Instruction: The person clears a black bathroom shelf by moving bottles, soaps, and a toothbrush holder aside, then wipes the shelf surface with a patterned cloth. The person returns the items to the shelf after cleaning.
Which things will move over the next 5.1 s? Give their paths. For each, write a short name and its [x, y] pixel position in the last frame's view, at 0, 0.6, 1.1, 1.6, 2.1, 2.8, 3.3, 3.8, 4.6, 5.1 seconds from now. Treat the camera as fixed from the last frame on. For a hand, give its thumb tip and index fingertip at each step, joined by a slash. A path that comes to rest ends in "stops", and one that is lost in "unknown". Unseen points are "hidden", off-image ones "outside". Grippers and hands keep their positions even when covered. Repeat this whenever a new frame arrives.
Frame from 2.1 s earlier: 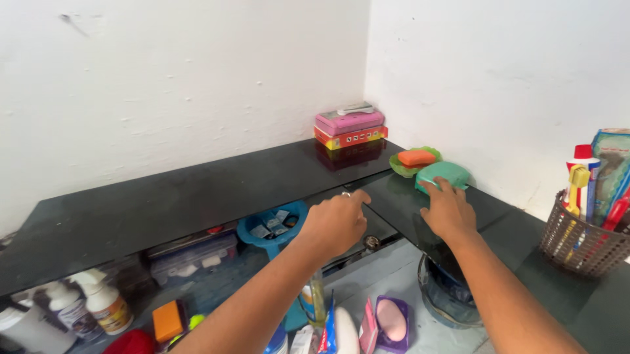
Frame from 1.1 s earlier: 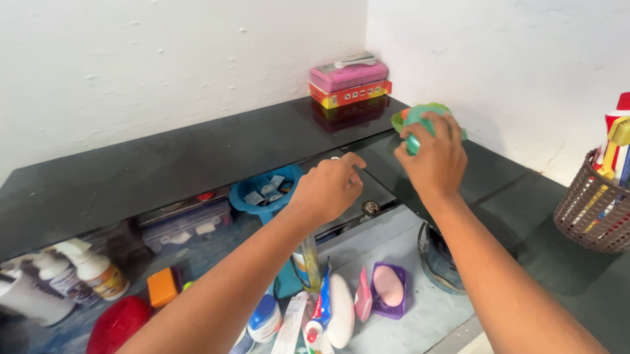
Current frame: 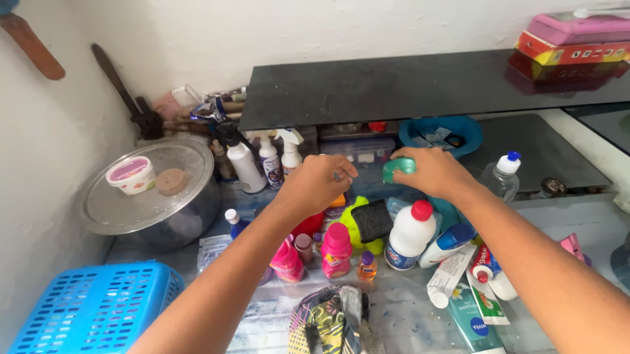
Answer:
green lidded soap case: [400, 169] [397, 178] [396, 182] [403, 199] stops
green soap dish with orange soap: outside outside outside outside outside outside [579, 95] [396, 126] [242, 182] [240, 198]
left hand: [346, 181]/[352, 175] [361, 186]/[368, 182] [366, 184]/[371, 180] [415, 162]/[424, 159] [559, 162]/[568, 163] [528, 144]/[536, 144] [475, 145]/[486, 142] [344, 154]/[356, 132] [180, 202]/[189, 189] [165, 192]/[173, 190]
right hand: [395, 179]/[394, 159] [394, 189]/[397, 168] [397, 201]/[405, 172] [436, 168]/[436, 161] [605, 143]/[620, 119] [625, 131]/outside [541, 125]/[564, 122] [387, 160]/[407, 152] [238, 200]/[250, 186] [234, 203]/[243, 192]

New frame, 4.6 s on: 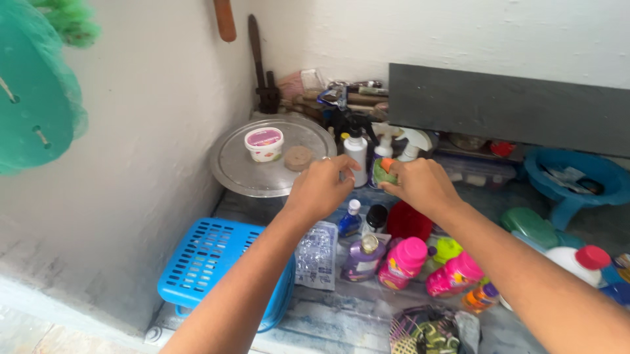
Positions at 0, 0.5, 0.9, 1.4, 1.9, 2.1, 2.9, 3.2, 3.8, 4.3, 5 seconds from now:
green soap dish with orange soap: [386, 171] [357, 183] [359, 198] [365, 193] stops
left hand: [350, 180]/[356, 168] [327, 166]/[330, 164] [313, 165]/[316, 164] [334, 161]/[336, 159] [515, 150]/[510, 148] outside outside outside outside outside outside
right hand: [383, 188]/[396, 177] [356, 188]/[365, 179] [355, 199]/[361, 187] [361, 182]/[366, 179] [527, 157]/[531, 161] outside outside outside outside outside outside

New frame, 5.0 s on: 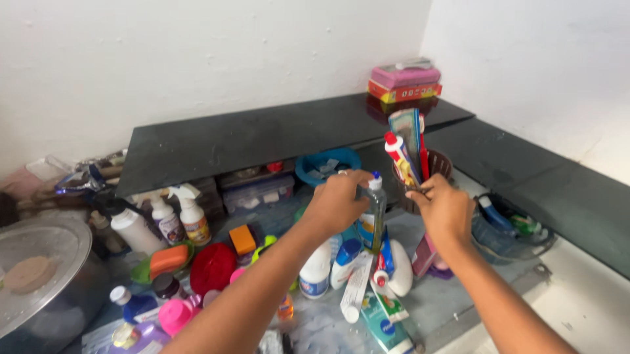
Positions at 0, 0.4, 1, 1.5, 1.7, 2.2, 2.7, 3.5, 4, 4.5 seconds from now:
brown toothbrush holder with brushes and toothpaste: [423, 179] [413, 190] [407, 207] [406, 209] [405, 209] [414, 221] [415, 222] stops
patterned cloth: [271, 343] [271, 343] [271, 343] [271, 343] [271, 343] [271, 343] [271, 343] [271, 343] [271, 343] outside
left hand: [364, 203]/[369, 177] [357, 204]/[364, 185] [359, 221]/[363, 199] [339, 217]/[345, 194] [339, 216]/[346, 194] [340, 219]/[348, 198] [350, 223]/[357, 201] [304, 251]/[310, 240] [237, 339]/[242, 327] outside/[239, 326]
right hand: [409, 193]/[423, 190] [403, 200]/[413, 197] [392, 214]/[404, 212] [393, 216]/[404, 215] [393, 216]/[404, 216] [405, 225]/[406, 227] [398, 225]/[401, 225] [314, 211]/[316, 209] [243, 348]/[244, 322] [262, 339]/[258, 333]

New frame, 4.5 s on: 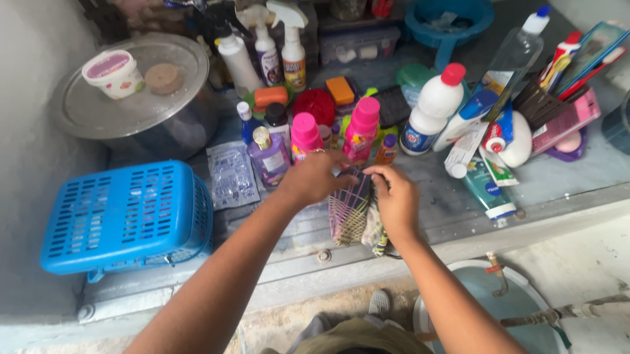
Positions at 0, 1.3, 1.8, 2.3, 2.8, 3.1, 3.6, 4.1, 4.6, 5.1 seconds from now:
patterned cloth: [356, 208] [431, 72] [437, 82] [442, 17] [505, 40] outside [535, 5] [554, 41] [483, 38] [595, 33]
left hand: [358, 182]/[351, 162] [422, 28]/outside outside outside outside outside [476, 16]/outside [456, 11]/outside [460, 12]/outside [461, 8]/outside
right hand: [373, 176]/[370, 171] outside [520, 39]/[553, 19] outside outside outside outside outside outside outside

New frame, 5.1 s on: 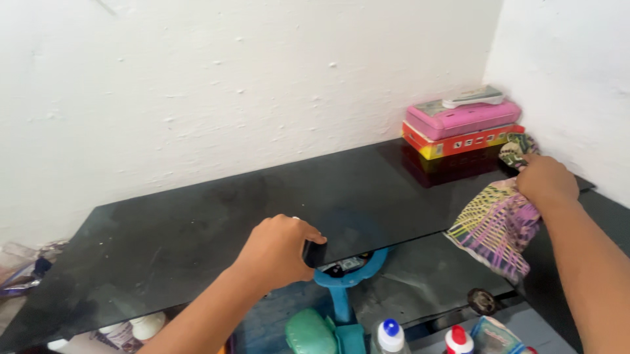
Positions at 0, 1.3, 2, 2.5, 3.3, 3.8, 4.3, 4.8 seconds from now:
patterned cloth: [502, 208] [380, 249] [435, 193] [374, 230] [339, 203] [359, 184] [136, 283] [281, 264]
left hand: [304, 277]/[321, 241] [282, 257]/[273, 246] [118, 294]/[134, 274] [133, 250]/[145, 234] [169, 217]/[173, 206] [22, 255]/[27, 243] [38, 276]/[56, 260] [47, 284]/[61, 269]
right hand: [517, 178]/[521, 159] [344, 210]/[341, 213] [510, 99]/[503, 100] [306, 230]/[298, 208] [252, 197]/[254, 182] [297, 171]/[306, 161] [30, 339]/[34, 311] [212, 246]/[228, 232]

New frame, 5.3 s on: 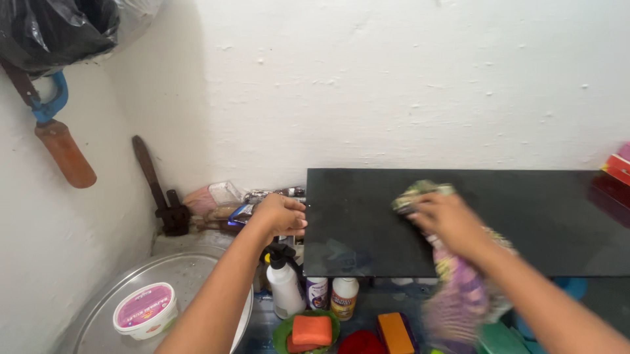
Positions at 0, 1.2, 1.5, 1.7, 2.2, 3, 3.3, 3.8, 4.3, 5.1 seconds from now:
patterned cloth: [455, 261] [433, 214] [428, 223] [435, 220] [439, 235] [445, 226] [388, 208] [424, 228] [432, 256] [486, 246]
left hand: [301, 222]/[305, 211] [298, 221]/[301, 209] [299, 221]/[299, 207] [296, 222]/[297, 210] [291, 217]/[294, 205] [291, 221]/[292, 205] [293, 221]/[294, 204] [295, 223]/[295, 209] [309, 241]/[306, 236] [320, 244]/[322, 245]
right hand: [415, 215]/[415, 210] [365, 213]/[356, 206] [341, 228]/[334, 216] [360, 213]/[354, 199] [364, 246]/[352, 234] [401, 180]/[400, 182] [318, 179]/[316, 171] [359, 238]/[346, 221] [358, 268]/[344, 255] [435, 224]/[425, 211]

